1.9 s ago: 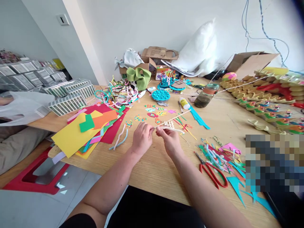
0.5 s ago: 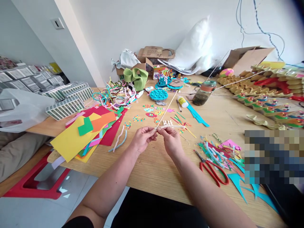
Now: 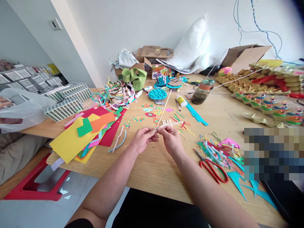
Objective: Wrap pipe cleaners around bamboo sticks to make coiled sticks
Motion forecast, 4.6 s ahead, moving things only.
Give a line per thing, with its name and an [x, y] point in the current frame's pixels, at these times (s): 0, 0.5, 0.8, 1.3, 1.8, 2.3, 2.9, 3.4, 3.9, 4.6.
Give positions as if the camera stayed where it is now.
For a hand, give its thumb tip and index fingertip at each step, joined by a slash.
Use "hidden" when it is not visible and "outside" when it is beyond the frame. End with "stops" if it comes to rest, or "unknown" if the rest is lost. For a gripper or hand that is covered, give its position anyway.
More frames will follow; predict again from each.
thin bamboo stick: [164, 110] [167, 112] [166, 113] [162, 113] [162, 113] [162, 112] [162, 115] [164, 114] stops
white pipe cleaner: [169, 124] [168, 126] [167, 127] [167, 130] [167, 130] [167, 131] [166, 128] stops

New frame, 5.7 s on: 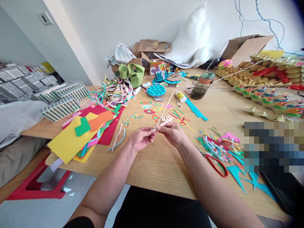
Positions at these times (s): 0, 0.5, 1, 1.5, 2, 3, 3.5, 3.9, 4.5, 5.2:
thin bamboo stick: [164, 111] [166, 112] [160, 111] [159, 112] [158, 111] [159, 112] [158, 114] [158, 114] [161, 113] [158, 113]
white pipe cleaner: [162, 124] [160, 124] [159, 125] [159, 125] [159, 125] [159, 126] stops

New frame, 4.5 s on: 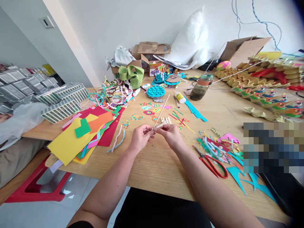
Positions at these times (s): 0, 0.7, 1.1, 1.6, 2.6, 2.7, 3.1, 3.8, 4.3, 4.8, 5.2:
white pipe cleaner: [157, 127] [157, 128] [157, 128] [156, 128] [156, 128] [156, 129] [154, 130] [155, 130] [154, 130] [153, 135] [154, 130]

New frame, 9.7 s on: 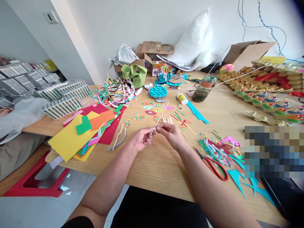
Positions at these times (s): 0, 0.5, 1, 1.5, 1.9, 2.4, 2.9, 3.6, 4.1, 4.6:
thin bamboo stick: [159, 120] [159, 118] [159, 120] [159, 121] [160, 121] [159, 121] [161, 122] [163, 123] [161, 126] [161, 125]
white pipe cleaner: [153, 131] [153, 130] [153, 130] [154, 130] [154, 129] [153, 129] [155, 129] [156, 132] [155, 137] [153, 136]
right hand: [156, 128]/[156, 130] [155, 129]/[156, 131] [155, 128]/[157, 131] [156, 129]/[157, 131] [157, 129]/[157, 131] [157, 127]/[157, 130] [155, 127]/[158, 133] stops

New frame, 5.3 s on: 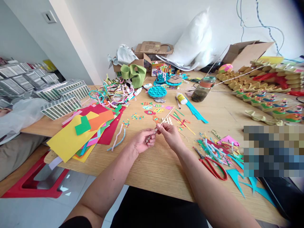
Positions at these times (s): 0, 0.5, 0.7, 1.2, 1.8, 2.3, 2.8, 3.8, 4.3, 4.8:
thin bamboo stick: [161, 124] [161, 124] [161, 125] [160, 123] [161, 124] [161, 125] [160, 125] [164, 123] [166, 121] [164, 130]
white pipe cleaner: [153, 133] [155, 133] [154, 133] [155, 131] [156, 132] [155, 135] [153, 136] [157, 131] [158, 131] [144, 127]
left hand: [156, 132]/[155, 134] [157, 133]/[154, 135] [158, 133]/[154, 135] [157, 132]/[154, 134] [158, 133]/[154, 135] [159, 133]/[154, 135] [156, 131]/[156, 133] [160, 131]/[160, 136] [160, 132]/[160, 138] [146, 123]/[149, 122]
right hand: [158, 124]/[158, 132] [155, 125]/[160, 133] [155, 126]/[159, 134] [156, 125]/[159, 132] [159, 123]/[159, 133] [156, 126]/[160, 134] [156, 125]/[160, 133] [160, 123]/[159, 129] [162, 121]/[160, 128] [161, 123]/[165, 132]

